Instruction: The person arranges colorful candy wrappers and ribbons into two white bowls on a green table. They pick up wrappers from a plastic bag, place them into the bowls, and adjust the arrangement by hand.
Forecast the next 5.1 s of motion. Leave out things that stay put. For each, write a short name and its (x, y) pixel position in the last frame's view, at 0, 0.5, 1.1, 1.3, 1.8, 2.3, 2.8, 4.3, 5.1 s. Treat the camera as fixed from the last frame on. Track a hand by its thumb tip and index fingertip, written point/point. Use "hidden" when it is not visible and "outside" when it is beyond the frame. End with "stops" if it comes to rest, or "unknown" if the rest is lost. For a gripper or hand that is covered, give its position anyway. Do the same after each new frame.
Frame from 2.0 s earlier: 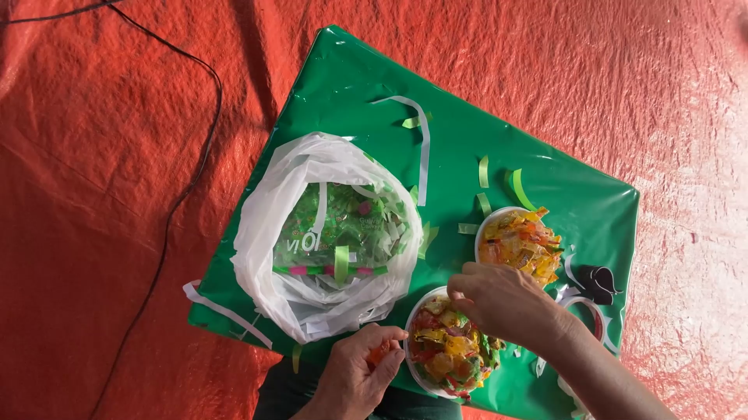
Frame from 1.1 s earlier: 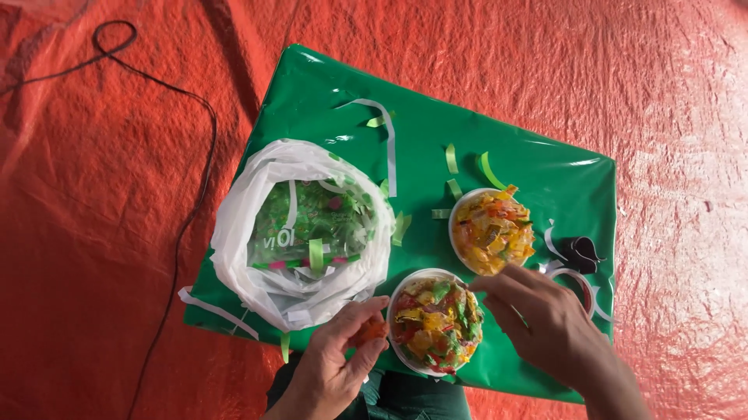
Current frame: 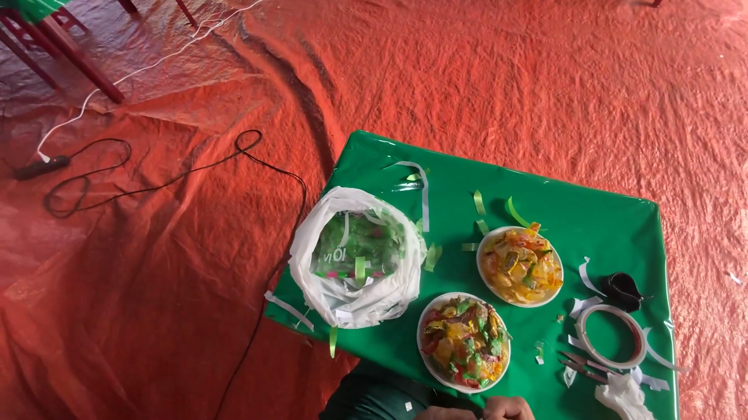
orange wrapped candy: outside outside (514, 361) (496, 348) (472, 324) (479, 314) (475, 316) hidden hidden

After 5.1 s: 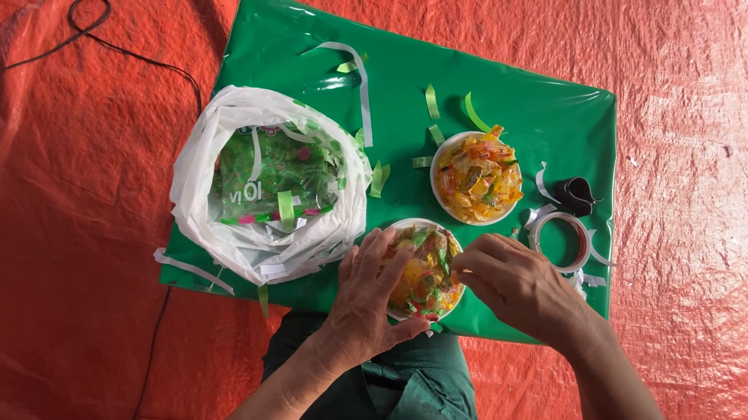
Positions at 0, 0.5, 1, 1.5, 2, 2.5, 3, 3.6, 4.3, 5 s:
left hand: (433, 324)/(411, 251) (440, 322)/(420, 251) (431, 317)/(408, 239) (424, 335)/(412, 229) (428, 323)/(418, 236) (426, 329)/(415, 233) (424, 325)/(416, 226) (415, 293)/(414, 229) (369, 292)/(370, 261) (361, 285)/(364, 260)
right hand: (462, 272)/(458, 274) (455, 279)/(453, 274) (517, 254)/(501, 244) (461, 293)/(449, 237) (443, 293)/(433, 243) (454, 300)/(439, 239) (513, 292)/(487, 230) (483, 296)/(486, 273) (478, 289)/(484, 277) (466, 283)/(469, 279)

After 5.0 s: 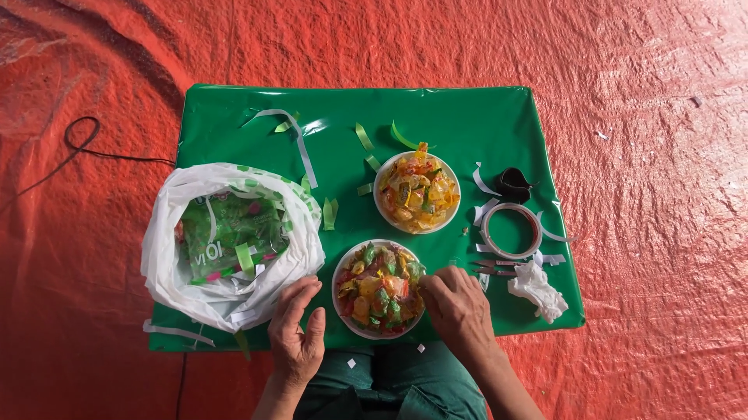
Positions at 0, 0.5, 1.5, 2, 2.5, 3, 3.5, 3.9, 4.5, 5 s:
green wrapped candy: (416, 275) (451, 287) hidden hidden hidden (451, 291) stops
left hand: (318, 308)/(318, 285) (316, 308)/(316, 285) (314, 308)/(315, 287) (312, 301)/(314, 281) (311, 288)/(315, 268) (362, 235)/(366, 221) (368, 244)/(376, 225) (357, 245)/(367, 222) (342, 244)/(350, 208) (325, 240)/(333, 200)
right hand: (423, 286)/(425, 282) (452, 293)/(451, 279) (430, 289)/(435, 290) (429, 293)/(426, 289) (441, 290)/(438, 289) (472, 310)/(469, 304) (471, 309)/(467, 305) (472, 307)/(467, 305) (384, 248)/(377, 243) (349, 268)/(357, 251)

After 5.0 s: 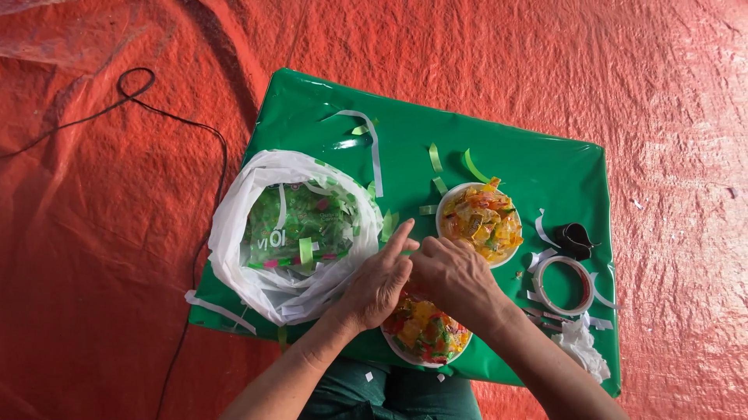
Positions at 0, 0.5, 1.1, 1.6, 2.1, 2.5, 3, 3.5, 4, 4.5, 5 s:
left hand: (405, 259)/(410, 218) (416, 273)/(419, 233) (412, 290)/(412, 235) (414, 306)/(415, 247) (426, 317)/(429, 251) (418, 302)/(423, 237) (396, 290)/(392, 250) (412, 301)/(399, 254) (416, 317)/(410, 265) (406, 303)/(401, 258) (403, 294)/(401, 254)
right hand: (407, 288)/(420, 273) (523, 301)/(527, 302) (427, 283)/(411, 236) (434, 278)/(417, 266) (434, 276)/(427, 271) (440, 275)/(418, 251) (446, 274)/(428, 256) (438, 275)/(420, 252) (439, 283)/(422, 268) (438, 285)/(422, 265) (512, 301)/(493, 288)

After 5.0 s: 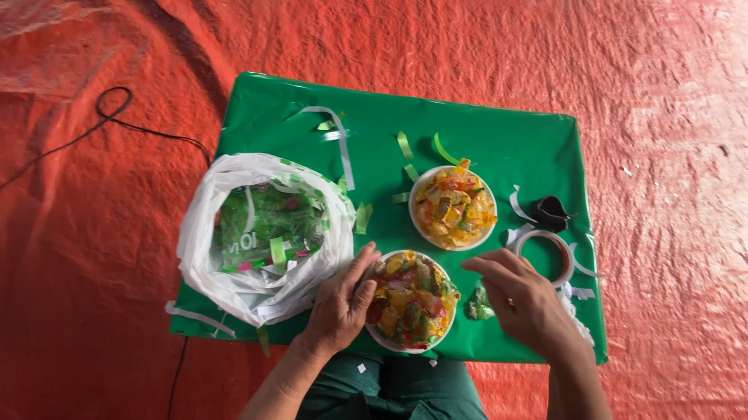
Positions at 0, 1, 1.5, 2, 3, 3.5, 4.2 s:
green wrapped candy: (482, 293) (482, 287) (513, 308) (477, 341) (397, 361) (411, 274) (395, 277)
right hand: (483, 279)/(464, 268) (481, 312)/(488, 301) (531, 324)/(524, 312) (505, 349)/(476, 342) (397, 388)/(399, 363) (422, 269)/(419, 266) (399, 278)/(400, 270)

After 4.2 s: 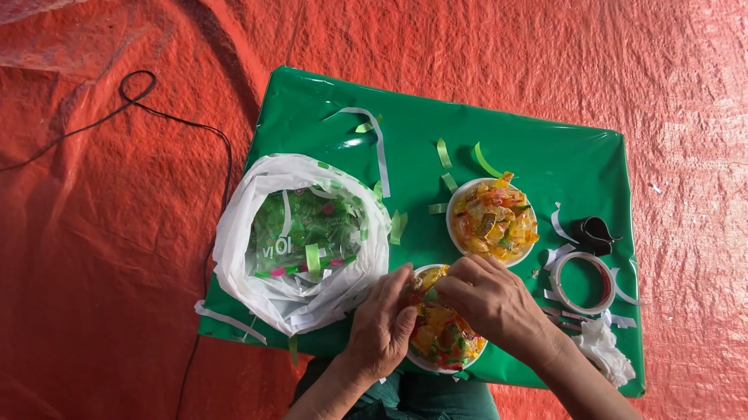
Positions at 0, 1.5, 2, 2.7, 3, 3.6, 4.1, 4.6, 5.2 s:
green wrapped candy: (526, 321) (526, 321) (526, 321) (526, 321) (525, 319) (436, 409) (359, 380) hidden hidden
yellow wrapped candy: hidden hidden (487, 324) (487, 324) (487, 324) (487, 324) (487, 323) (514, 350) outside
left hand: (412, 309)/(407, 266) (422, 286)/(421, 279) (417, 287)/(424, 273) (423, 318)/(419, 274) (413, 331)/(411, 289) (424, 406)/(436, 373) (368, 380)/(375, 358) (401, 393)/(410, 386) outside/(509, 415)
right hand: (439, 298)/(441, 289) (468, 298)/(460, 294) (544, 320)/(531, 313) (564, 336)/(561, 322) (529, 332)/(536, 312) (514, 410)/(503, 378) (494, 317)/(492, 316) (523, 349)/(520, 355) outside/(497, 413)

